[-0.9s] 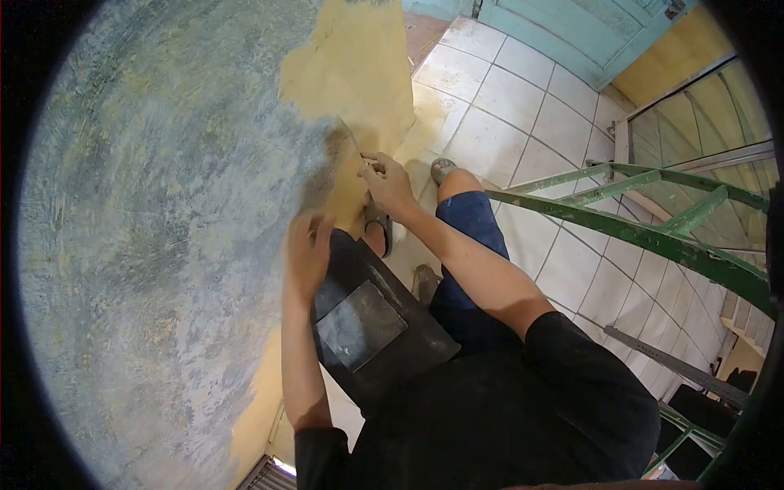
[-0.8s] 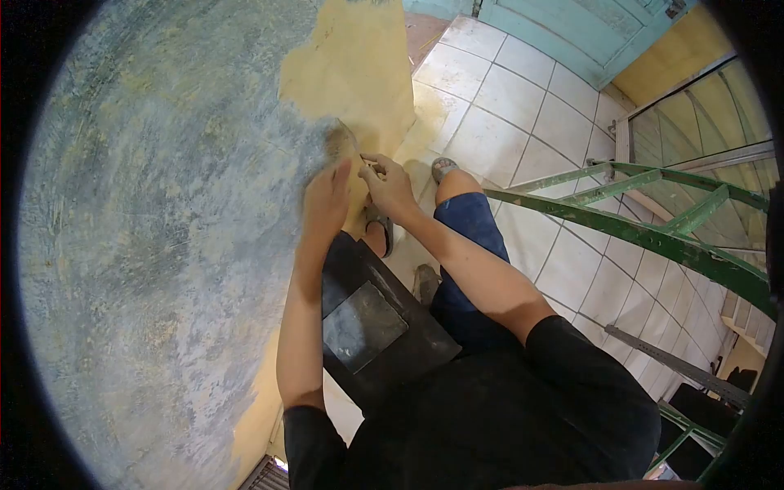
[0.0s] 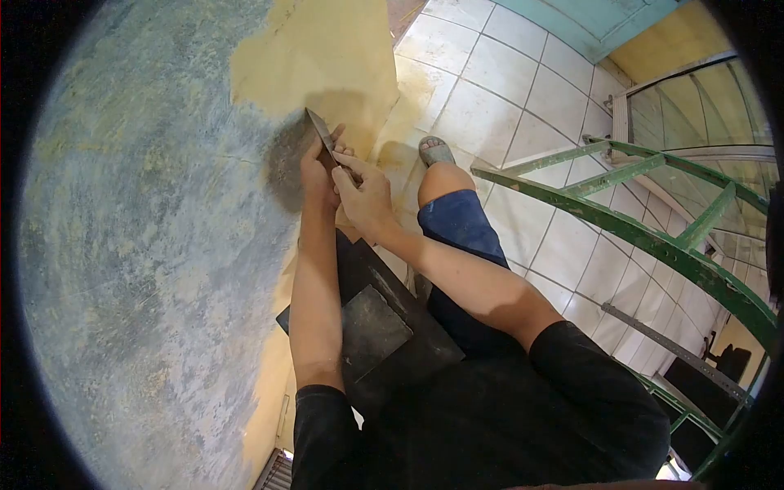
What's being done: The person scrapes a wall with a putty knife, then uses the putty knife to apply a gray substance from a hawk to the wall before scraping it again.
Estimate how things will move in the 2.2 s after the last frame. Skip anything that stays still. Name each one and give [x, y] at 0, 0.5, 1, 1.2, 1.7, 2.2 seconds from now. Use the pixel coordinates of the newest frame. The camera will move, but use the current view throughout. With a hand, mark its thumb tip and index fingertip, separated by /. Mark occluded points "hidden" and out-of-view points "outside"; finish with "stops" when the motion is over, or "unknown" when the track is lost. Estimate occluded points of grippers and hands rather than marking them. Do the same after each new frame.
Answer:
left hand: [315, 133]/[341, 128] [318, 135]/[332, 139] [321, 125]/[330, 133] [320, 132]/[329, 137] [321, 135]/[328, 141] [325, 122]/[332, 130]

